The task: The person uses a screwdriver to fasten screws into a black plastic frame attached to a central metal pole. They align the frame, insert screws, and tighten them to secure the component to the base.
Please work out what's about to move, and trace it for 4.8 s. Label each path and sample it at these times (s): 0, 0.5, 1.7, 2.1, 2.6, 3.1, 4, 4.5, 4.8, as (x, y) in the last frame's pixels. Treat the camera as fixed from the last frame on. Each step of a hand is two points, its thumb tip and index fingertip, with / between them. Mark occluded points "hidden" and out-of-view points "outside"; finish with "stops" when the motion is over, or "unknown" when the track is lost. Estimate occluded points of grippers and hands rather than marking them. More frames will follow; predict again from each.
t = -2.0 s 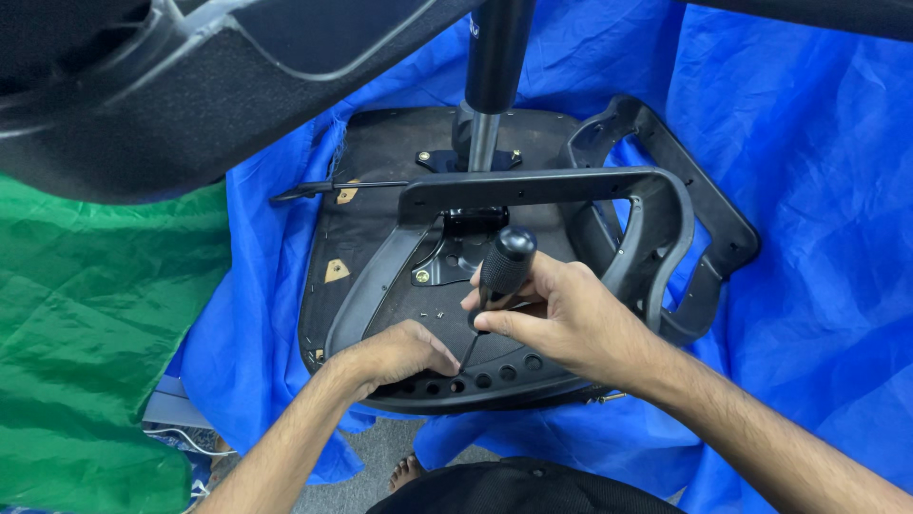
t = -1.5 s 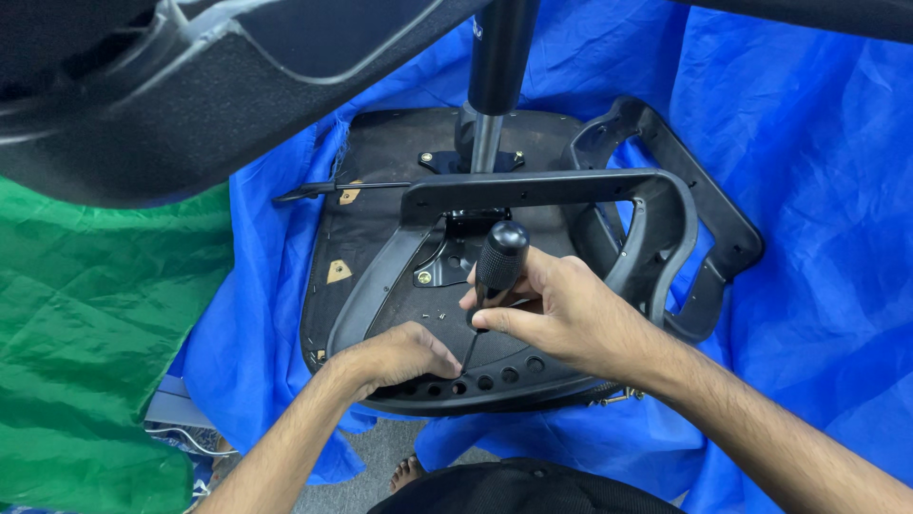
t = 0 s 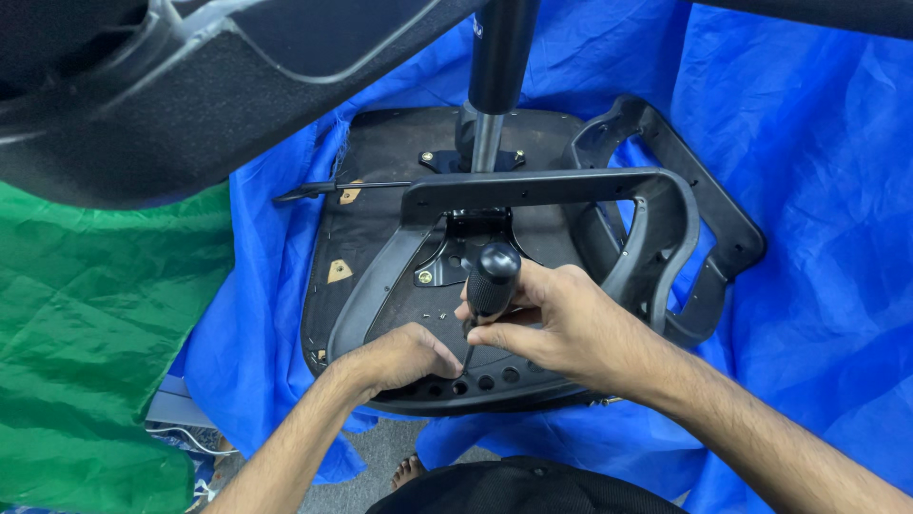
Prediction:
black-handled screwdriver: (486, 294) (498, 282) (456, 308) (469, 317) (461, 329) (503, 306) (490, 297) (486, 289) (487, 305)
right hand: (476, 343)/(473, 308) (483, 327)/(484, 296) (455, 355)/(442, 295) (472, 364)/(459, 323) (472, 370)/(461, 356) (491, 352)/(468, 333) (481, 347)/(460, 333) (467, 343)/(467, 316) (473, 361)/(458, 341)

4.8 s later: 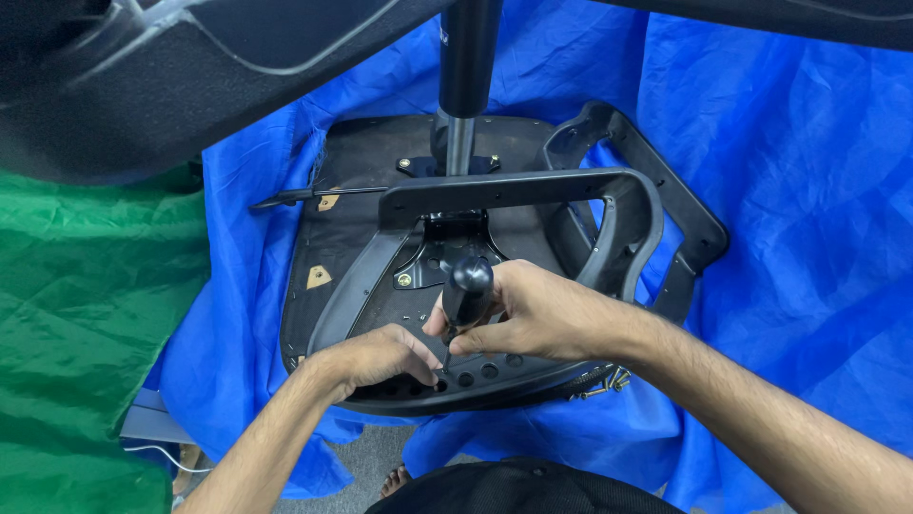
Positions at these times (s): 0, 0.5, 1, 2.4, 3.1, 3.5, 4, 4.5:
black-handled screwdriver: (465, 303) (472, 301) (470, 299) (472, 295) (472, 290) (464, 299) (531, 209) (469, 308)
left hand: (432, 377)/(438, 381) (434, 376)/(439, 384) (438, 377)/(439, 385) (434, 392)/(441, 389) (433, 388)/(438, 386) (433, 388)/(437, 387) (430, 371)/(436, 372) (400, 321)/(394, 328)
right hand: (452, 358)/(438, 339) (446, 356)/(437, 336) (439, 353)/(458, 333) (466, 347)/(439, 327) (463, 343)/(440, 321) (449, 356)/(452, 328) (497, 259)/(489, 246) (492, 317)/(471, 295)

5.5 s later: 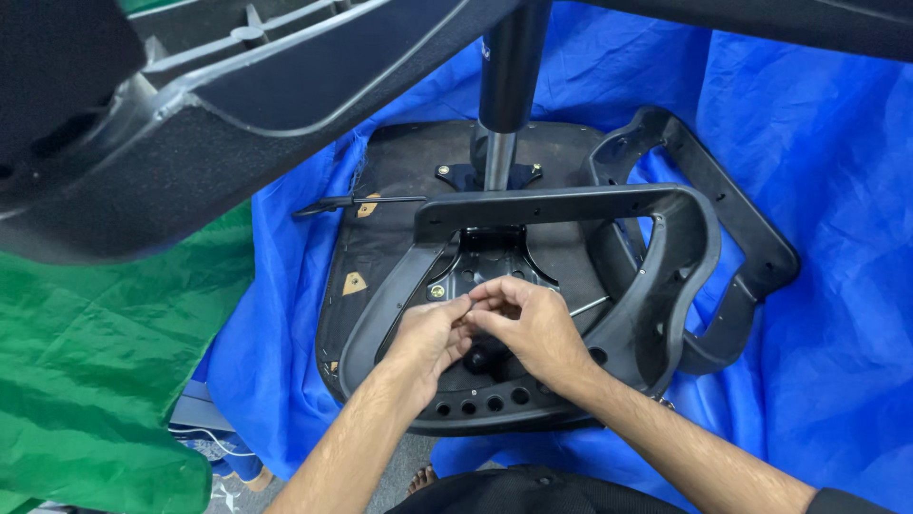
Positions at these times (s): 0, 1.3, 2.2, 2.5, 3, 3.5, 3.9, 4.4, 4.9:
black plastic armrest frame: (549, 206) (549, 206) (547, 208) (542, 206) (594, 182) (636, 195) stops
small silver screw: (469, 303) (510, 308) hidden hidden hidden (546, 351) stops
left hand: (462, 299)/(474, 309) (504, 290)/(512, 301) (412, 309)/(373, 275) (409, 316)/(374, 304) (504, 296)/(480, 310) (527, 266)/(519, 296) stops
right hand: (475, 313)/(474, 297) (518, 315)/(517, 311) (496, 316)/(500, 314) (534, 325)/(542, 330) (580, 340)/(588, 345) (545, 351)/(544, 357) (551, 356)/(555, 352) (543, 357)/(556, 362) (539, 341)/(564, 356)

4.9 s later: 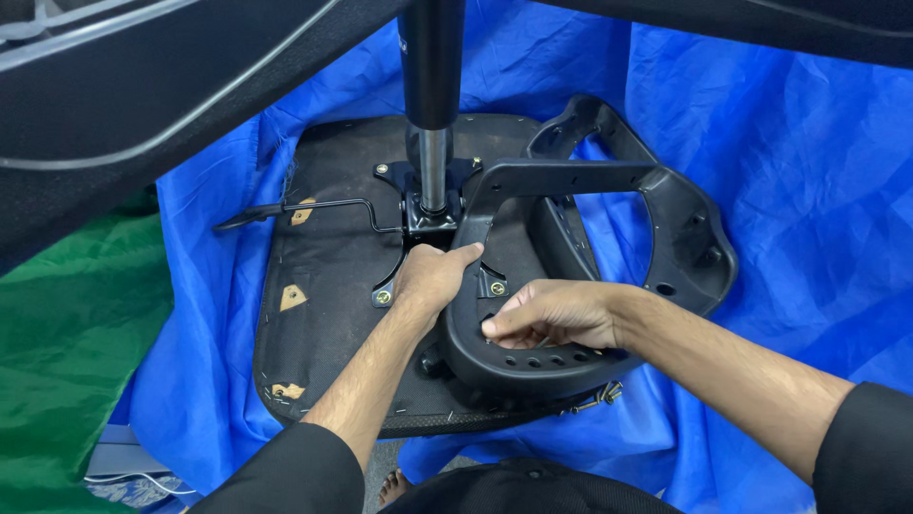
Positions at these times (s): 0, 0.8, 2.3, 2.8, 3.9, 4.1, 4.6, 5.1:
black-handled screwdriver: hidden hidden (470, 318) (466, 302) (484, 275) (486, 274) (485, 283) (482, 290)
black plastic armrest frame: (571, 176) (574, 178) (589, 186) (609, 212) (611, 226) stops
small silver screw: (488, 340) (488, 339) (429, 325) (422, 331) (419, 353) stops
left hand: (473, 251)/(466, 282) (475, 249)/(469, 281) (420, 319)/(424, 322) (410, 328)/(415, 327) (411, 349)/(413, 345) stops
right hand: (483, 329)/(509, 341) (490, 332)/(501, 350) (494, 329)/(483, 307) (496, 311)/(484, 286) (471, 312)/(463, 287) (471, 314)/(463, 287) (456, 326)/(459, 304) (459, 338)/(452, 314)

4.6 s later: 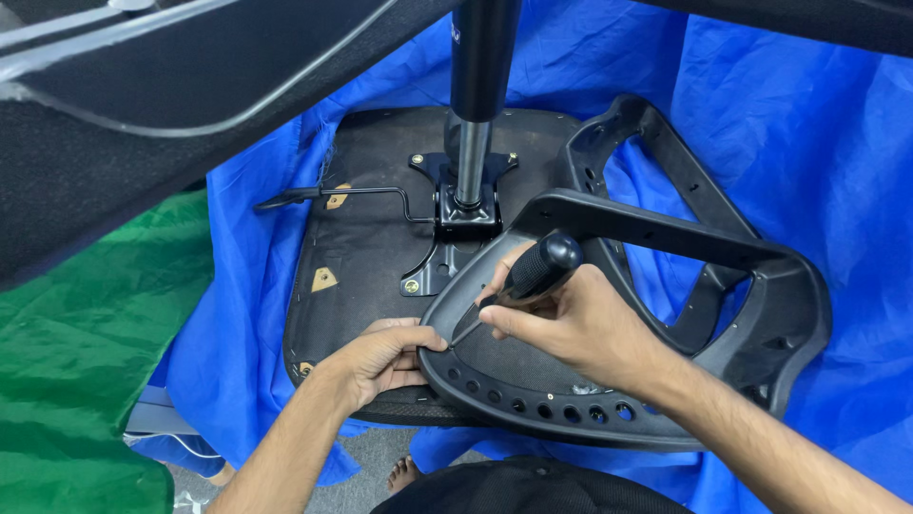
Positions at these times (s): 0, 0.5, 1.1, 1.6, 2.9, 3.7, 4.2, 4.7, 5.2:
black-handled screwdriver: (525, 280) (524, 286) (513, 276) (515, 274) (510, 295) (515, 298) (517, 288) stops
left hand: (443, 341)/(444, 340) (443, 341)/(443, 338) (442, 344)/(444, 339) (444, 337)/(444, 341) (425, 309)/(435, 338) stops
right hand: (492, 321)/(495, 300) (496, 333)/(490, 309) (491, 324)/(475, 295) (501, 320)/(479, 298) (477, 340)/(473, 306) (469, 344)/(482, 317) (477, 334)/(505, 314) (485, 345)/(494, 309) (484, 343)/(476, 305)

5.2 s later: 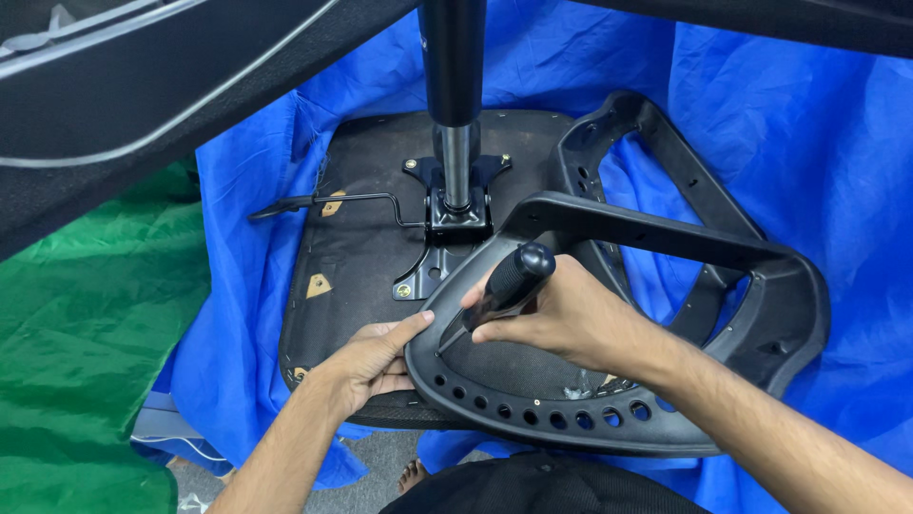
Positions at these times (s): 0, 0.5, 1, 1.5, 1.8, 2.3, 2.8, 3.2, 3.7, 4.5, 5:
black-handled screwdriver: (506, 286) (510, 287) (499, 270) (509, 241) (503, 266) (500, 270) (498, 271) (495, 266) (493, 274) (492, 287) (484, 281)
right hand: (473, 341)/(467, 304) (480, 340)/(468, 303) (468, 328)/(478, 300) (479, 257)/(474, 271) (505, 298)/(487, 281) (480, 313)/(467, 294) (477, 315)/(467, 296) (472, 314)/(473, 291) (460, 322)/(462, 295) (468, 338)/(456, 310) (444, 327)/(454, 301)

